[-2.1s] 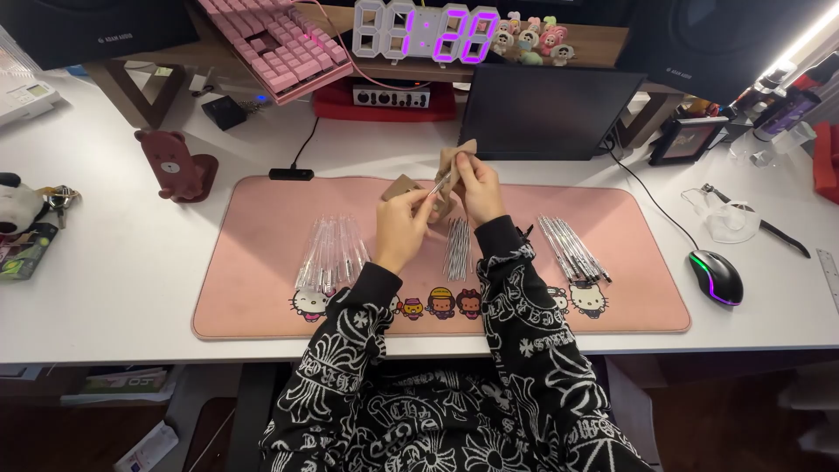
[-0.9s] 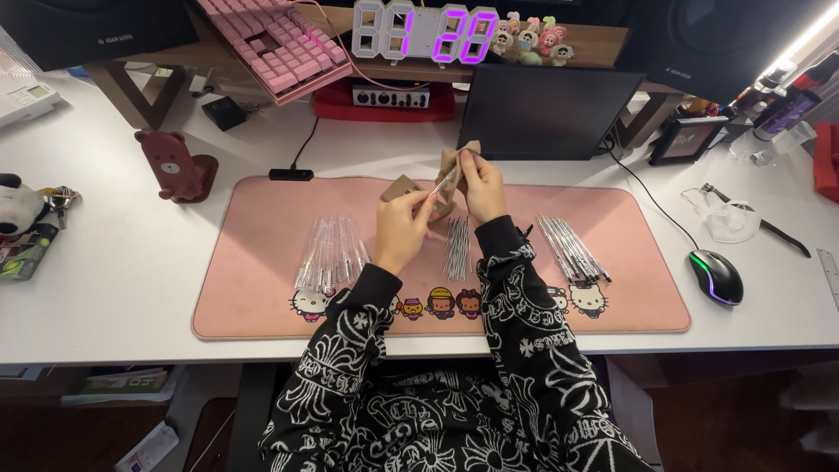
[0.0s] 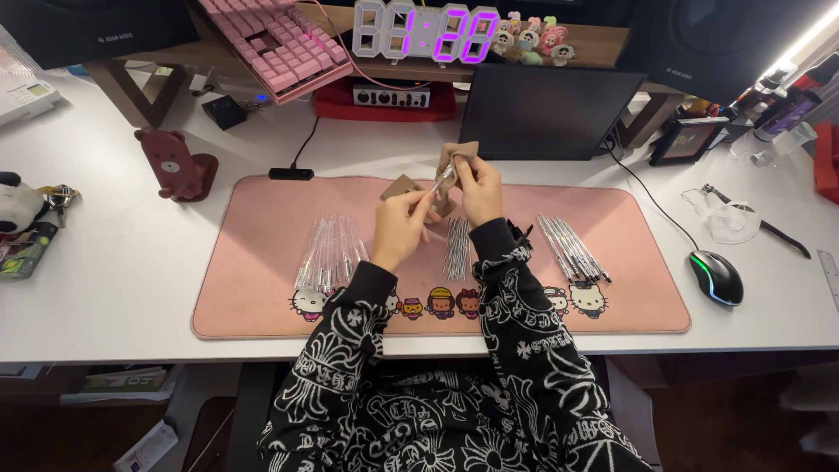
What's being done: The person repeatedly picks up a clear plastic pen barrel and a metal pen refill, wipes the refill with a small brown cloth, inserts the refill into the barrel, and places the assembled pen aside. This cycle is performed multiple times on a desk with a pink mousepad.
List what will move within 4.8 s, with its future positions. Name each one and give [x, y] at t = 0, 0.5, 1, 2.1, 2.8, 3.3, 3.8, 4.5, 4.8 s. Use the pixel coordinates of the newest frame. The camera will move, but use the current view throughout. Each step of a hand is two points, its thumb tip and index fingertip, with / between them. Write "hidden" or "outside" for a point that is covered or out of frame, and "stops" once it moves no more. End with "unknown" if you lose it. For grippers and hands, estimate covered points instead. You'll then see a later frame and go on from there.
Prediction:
small brown cloth: [444, 180] [437, 182] [441, 179] [440, 178] [441, 199] [436, 190] [433, 177] [398, 178] [408, 177]
clear plastic pen barrel: [442, 181] [434, 180] [440, 182] [441, 175] [444, 150] [447, 136] [383, 103] [352, 131] [363, 168]
left hand: [430, 196]/[437, 193] [433, 194]/[434, 186] [432, 195]/[441, 201] [431, 191]/[435, 200] [456, 132]/[453, 125] [456, 105]/[454, 106] [369, 62]/[376, 65] [343, 128]/[332, 114] [346, 145]/[345, 139]
right hand: [455, 155]/[446, 159] [443, 163]/[440, 166] [460, 154]/[449, 154] [450, 159]/[443, 158] [431, 166]/[431, 165] [439, 165]/[441, 167] [444, 142]/[449, 149] [401, 199]/[402, 192] [399, 221]/[405, 220]

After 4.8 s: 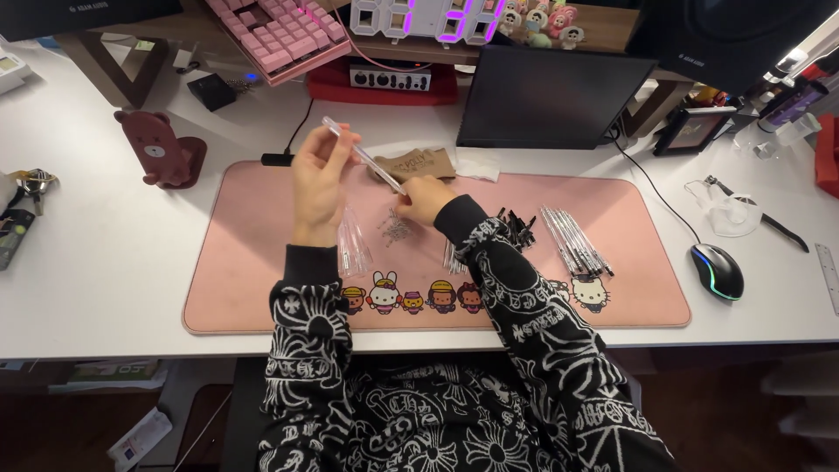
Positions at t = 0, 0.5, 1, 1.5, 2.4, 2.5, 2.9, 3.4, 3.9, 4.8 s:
clear plastic pen barrel: [364, 156] [367, 162] [346, 156] [335, 135] [343, 143] [344, 144] [347, 148] [450, 174] [445, 186] [435, 200]
left hand: [346, 132]/[345, 125] [354, 138]/[349, 131] [331, 133]/[332, 128] [359, 144]/[337, 134] [313, 183]/[310, 167] [303, 180]/[297, 160] [342, 158]/[345, 144] [454, 178]/[473, 170] [443, 183]/[455, 177] [436, 184]/[450, 179]
right hand: [398, 211]/[405, 210] [394, 212]/[404, 205] [391, 202]/[406, 200] [433, 198]/[428, 177] [441, 195]/[433, 171] [441, 194]/[434, 171] [445, 190]/[436, 166] [467, 157]/[465, 141] [468, 155]/[472, 146] [454, 164]/[453, 160]

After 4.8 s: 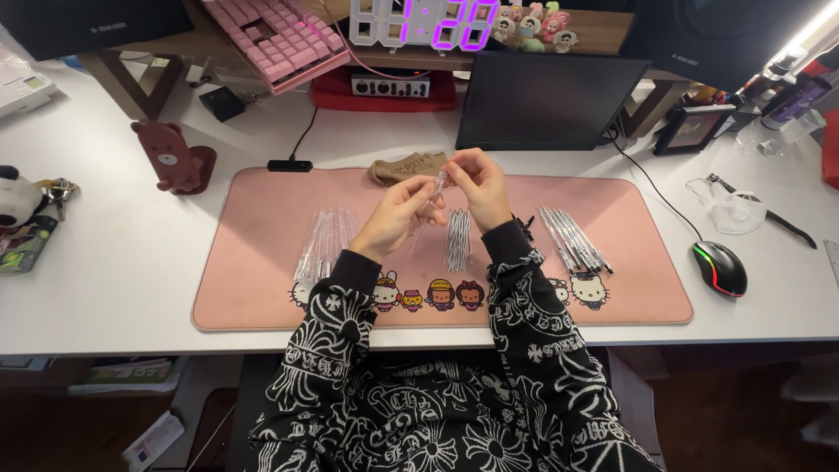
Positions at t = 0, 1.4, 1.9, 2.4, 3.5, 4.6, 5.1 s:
clear plastic pen barrel: [431, 201] [425, 213] [425, 212] [422, 224] [427, 272] [418, 276] [418, 276]
thin metal pen refill: hidden hidden hidden hidden hidden [395, 163] [364, 129]
left hand: [431, 185]/[446, 180] [428, 182]/[443, 179] [428, 182]/[443, 178] [432, 216]/[433, 207] [427, 280]/[423, 267] [392, 166]/[406, 169] [370, 160]/[374, 163]
right hand: [448, 165]/[448, 160] [441, 168]/[439, 165] [440, 168]/[438, 166] [461, 184]/[464, 182] [473, 238]/[480, 234] [399, 147]/[401, 143] [399, 160]/[397, 155]

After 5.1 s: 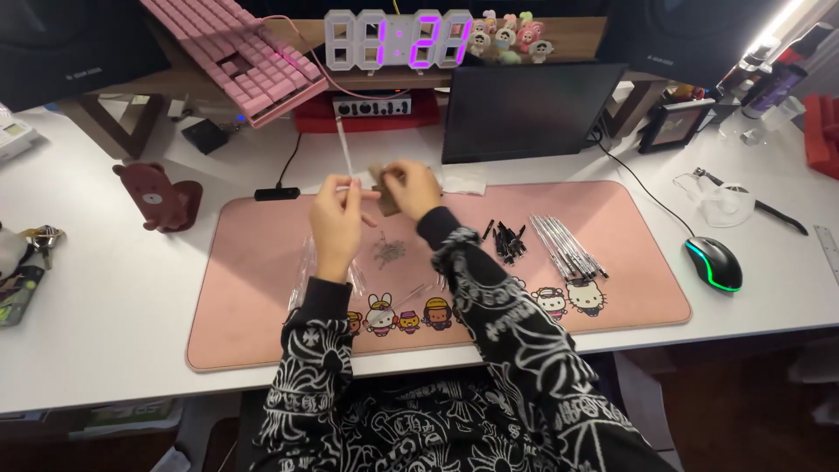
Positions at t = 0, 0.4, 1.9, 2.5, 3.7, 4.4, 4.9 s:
small brown cloth: [388, 189] [413, 185] [412, 189] [415, 187] [423, 185] stops
thin metal pen refill: [346, 151] [400, 150] [424, 176] [425, 176] [429, 186] [428, 181] [414, 186]
left hand: [354, 182]/[359, 183] [393, 181]/[400, 183] [417, 199]/[416, 200] [417, 202]/[417, 201] [424, 208]/[422, 208] [417, 194]/[415, 192] [418, 190]/[421, 176]
right hand: [386, 177]/[384, 171] [422, 174]/[416, 164] [417, 180]/[415, 186] [423, 177]/[417, 177] [437, 173]/[430, 173] [448, 167]/[443, 168] [438, 174]/[433, 175]

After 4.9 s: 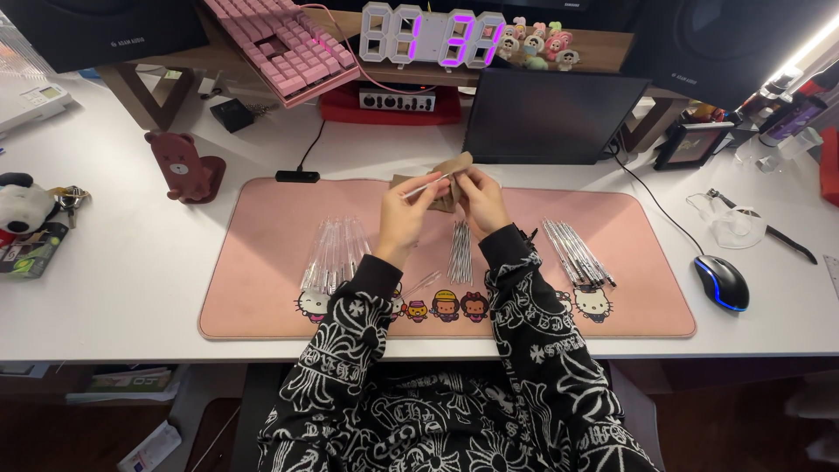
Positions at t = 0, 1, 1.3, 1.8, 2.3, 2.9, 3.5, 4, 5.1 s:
thin metal pen refill: [434, 181] [449, 183] [449, 179] [449, 172] [447, 171] [449, 172] [447, 184] [449, 188] [440, 170]
left hand: [438, 184]/[441, 171] [444, 193]/[444, 198] [439, 196]/[440, 194] [441, 196]/[442, 194] [441, 194]/[440, 190] [439, 195]/[437, 192] [442, 198]/[441, 195] [445, 198]/[448, 198] [430, 177]/[424, 161]

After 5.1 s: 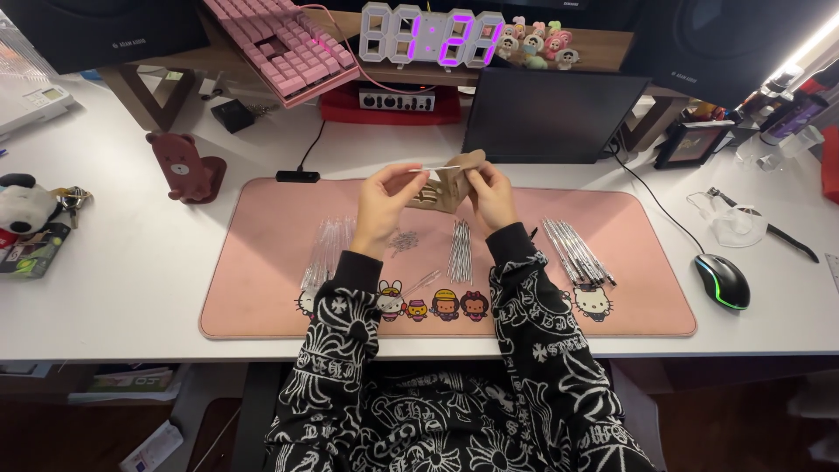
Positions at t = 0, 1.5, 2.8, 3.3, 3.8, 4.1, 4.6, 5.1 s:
thin metal pen refill: [439, 169] [434, 188] [445, 186] [446, 179] [433, 170] [424, 177] [425, 191] [450, 177]
left hand: [429, 177]/[422, 161] [437, 186]/[428, 180] [443, 196]/[439, 196] [431, 188]/[434, 186] [425, 175]/[425, 162] [430, 178]/[433, 167] [428, 178]/[432, 183] [446, 198]/[447, 195]
right hand: [464, 167]/[460, 165] [437, 183]/[431, 178] [453, 173]/[449, 174] [457, 170]/[455, 175] [456, 168]/[455, 173] [449, 171]/[449, 174] stops

